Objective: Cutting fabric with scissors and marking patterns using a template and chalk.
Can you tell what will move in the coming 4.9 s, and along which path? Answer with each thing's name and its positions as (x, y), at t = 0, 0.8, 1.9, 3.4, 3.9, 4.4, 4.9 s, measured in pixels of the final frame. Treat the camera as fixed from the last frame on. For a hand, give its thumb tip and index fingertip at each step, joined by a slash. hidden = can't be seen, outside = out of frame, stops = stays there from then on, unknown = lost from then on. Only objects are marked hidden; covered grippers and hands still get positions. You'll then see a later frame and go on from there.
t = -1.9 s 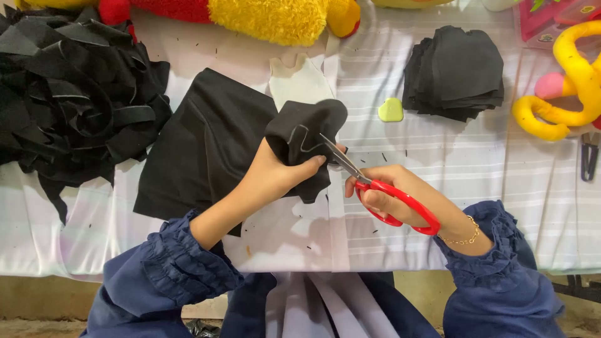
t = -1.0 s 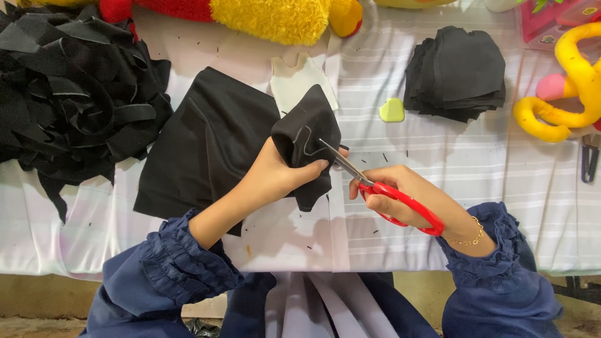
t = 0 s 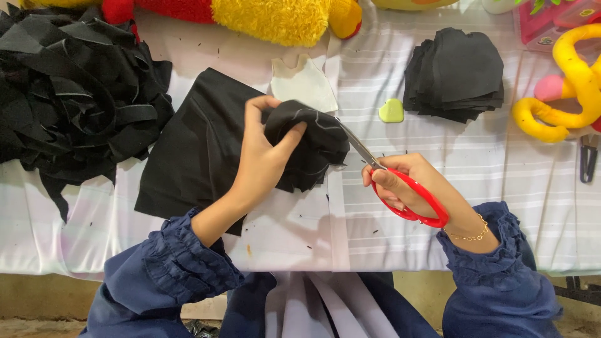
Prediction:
red-handled scissors: (387, 174) (377, 182) (384, 189) (386, 193) (384, 191) (389, 186) (388, 186)
small chalk-marked black fabric piece: (310, 143) (308, 150) (317, 168) (318, 170) (318, 169) stops
left hand: (298, 126)/(279, 104) (312, 135)/(318, 112) (333, 174)/(348, 146) (332, 173)/(348, 149) (330, 171)/(349, 147) (329, 163)/(344, 138) (327, 167)/(344, 135)
right hand: (370, 169)/(368, 191) (368, 189)/(356, 193) (365, 208)/(376, 211) (366, 207)/(386, 213) (363, 205)/(382, 209) (365, 198)/(379, 209) (367, 198)/(378, 210)

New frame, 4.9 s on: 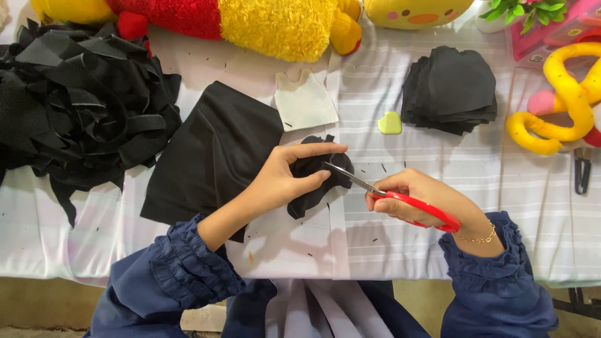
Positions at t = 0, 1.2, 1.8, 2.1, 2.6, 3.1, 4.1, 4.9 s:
red-handled scissors: (387, 195) (386, 191) (379, 187) (379, 190) (366, 191) (363, 189) (359, 187) (373, 192)
small chalk-marked black fabric piece: (319, 174) (318, 165) (317, 162) (317, 161) (322, 166) (320, 164) stops
left hand: (328, 175)/(344, 146) (324, 160)/(332, 133) (327, 160)/(320, 122) (327, 161)/(318, 122) (344, 180)/(325, 121) (323, 163)/(312, 124) (325, 164)/(313, 125) (330, 167)/(330, 125)
right hand: (367, 207)/(377, 218) (366, 197)/(370, 214) (373, 196)/(369, 210) (370, 202)/(376, 217) (348, 200)/(362, 210) (347, 190)/(359, 213) (345, 184)/(346, 209) (363, 201)/(368, 219)

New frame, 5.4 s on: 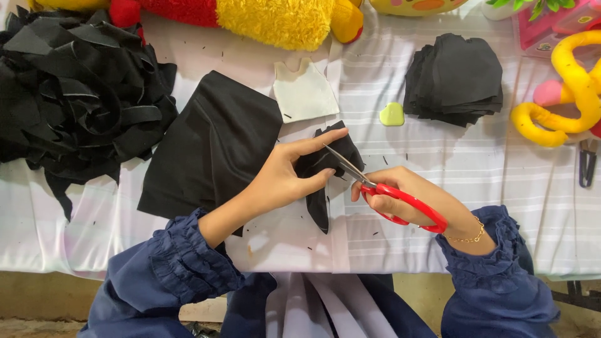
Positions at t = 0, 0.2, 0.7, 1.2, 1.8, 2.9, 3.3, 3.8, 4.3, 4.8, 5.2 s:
red-handled scissors: (377, 189) (377, 187) (379, 187) (388, 181) (386, 177) (400, 154) (404, 157) (403, 158) (400, 158) (397, 158) (392, 158)
small chalk-marked black fabric piece: (327, 163) (327, 164) (327, 164) (322, 165) (327, 178) (321, 171) (332, 158) (334, 148) (327, 154) (330, 167) (334, 167)
left hand: (333, 173)/(344, 128) (333, 173)/(342, 125) (332, 171)/(339, 119) (325, 153)/(340, 128) (335, 190)/(342, 126) (311, 140)/(331, 131) (292, 134)/(292, 113) (330, 150)/(319, 149) (318, 138)/(302, 124) (325, 152)/(306, 125) (345, 184)/(352, 165)
right hand: (363, 202)/(379, 214) (362, 201)/(379, 213) (360, 195)/(376, 212) (375, 192)/(378, 205) (362, 192)/(349, 160) (376, 153)/(373, 154) (381, 162)/(374, 162) (379, 162)/(373, 162) (376, 162)/(370, 161) (372, 157)/(366, 156) (366, 161)/(361, 158)

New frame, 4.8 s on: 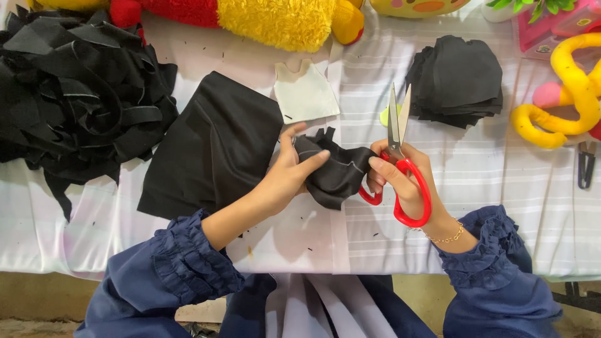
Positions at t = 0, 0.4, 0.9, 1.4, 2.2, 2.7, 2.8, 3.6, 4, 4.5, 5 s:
red-handled scissors: (398, 160) (393, 160) (390, 161) (389, 162) (357, 185) (360, 185) (359, 187) (361, 187) stops
small chalk-marked black fabric piece: (332, 168) (336, 169) (327, 157) (331, 161) (306, 135) (309, 134) (310, 134) (313, 135) (311, 134) (312, 132) (319, 137)
left hand: (326, 153)/(307, 126) (347, 186)/(353, 167) (338, 165)/(344, 150) (334, 165)/(348, 163) (313, 139)/(309, 114) (318, 145)/(312, 113) (318, 147)/(312, 114) (323, 151)/(317, 107) (322, 150)/(315, 102) (325, 153)/(320, 102) (335, 165)/(324, 105)
right hand: (373, 159)/(367, 158) (367, 162)/(363, 160) (366, 162)/(363, 161) (365, 162)/(363, 161) (356, 193)/(334, 199) (352, 195)/(337, 200) (347, 197)/(337, 204) (348, 190)/(344, 204) (347, 189)/(346, 204) (362, 203)/(339, 204) (354, 194)/(347, 209)

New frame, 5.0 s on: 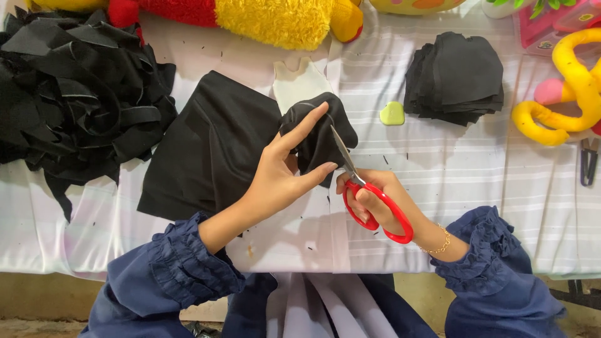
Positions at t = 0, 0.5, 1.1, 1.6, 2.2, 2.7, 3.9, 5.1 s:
small chalk-marked black fabric piece: (317, 135) (316, 137) (313, 138) (313, 138) (311, 136) (307, 136) (318, 149) (322, 156)
left hand: (334, 163)/(322, 103) (328, 158)/(318, 106) (315, 144)/(311, 108) (320, 147)/(314, 110) (319, 148)/(312, 108) (315, 143)/(309, 102) (328, 162)/(323, 110) (336, 178)/(333, 108)
right hand: (353, 192)/(346, 207) (350, 190)/(346, 203) (352, 188)/(350, 205) (350, 183)/(350, 205) (351, 174)/(355, 202) (361, 206)/(333, 207) (355, 188)/(358, 212) (367, 199)/(357, 212)

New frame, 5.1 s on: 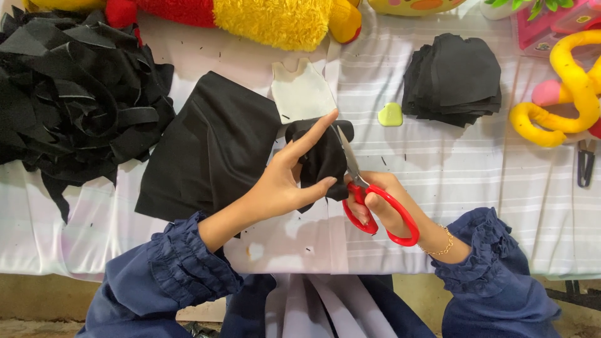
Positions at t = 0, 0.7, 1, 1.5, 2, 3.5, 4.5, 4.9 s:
red-handled scissors: (363, 185) (365, 183) (360, 186) (359, 188) (358, 191) (349, 195) (389, 166) (388, 167)
small chalk-marked black fabric piece: (320, 158) (321, 157) (315, 149) (314, 150) (314, 150) (298, 140) (337, 162) (332, 166)
left hand: (333, 179)/(331, 109) (335, 182)/(327, 109) (323, 150)/(317, 110) (318, 147)/(313, 108) (319, 149)/(313, 106) (274, 119)/(244, 88) (333, 168)/(341, 167) (347, 189)/(355, 183)
right hand: (365, 201)/(354, 213) (360, 184)/(351, 203) (352, 192)/(343, 205) (352, 191)/(340, 203) (354, 198)/(345, 217) (342, 216)/(322, 201) (369, 161)/(366, 181) (366, 165)/(361, 180)

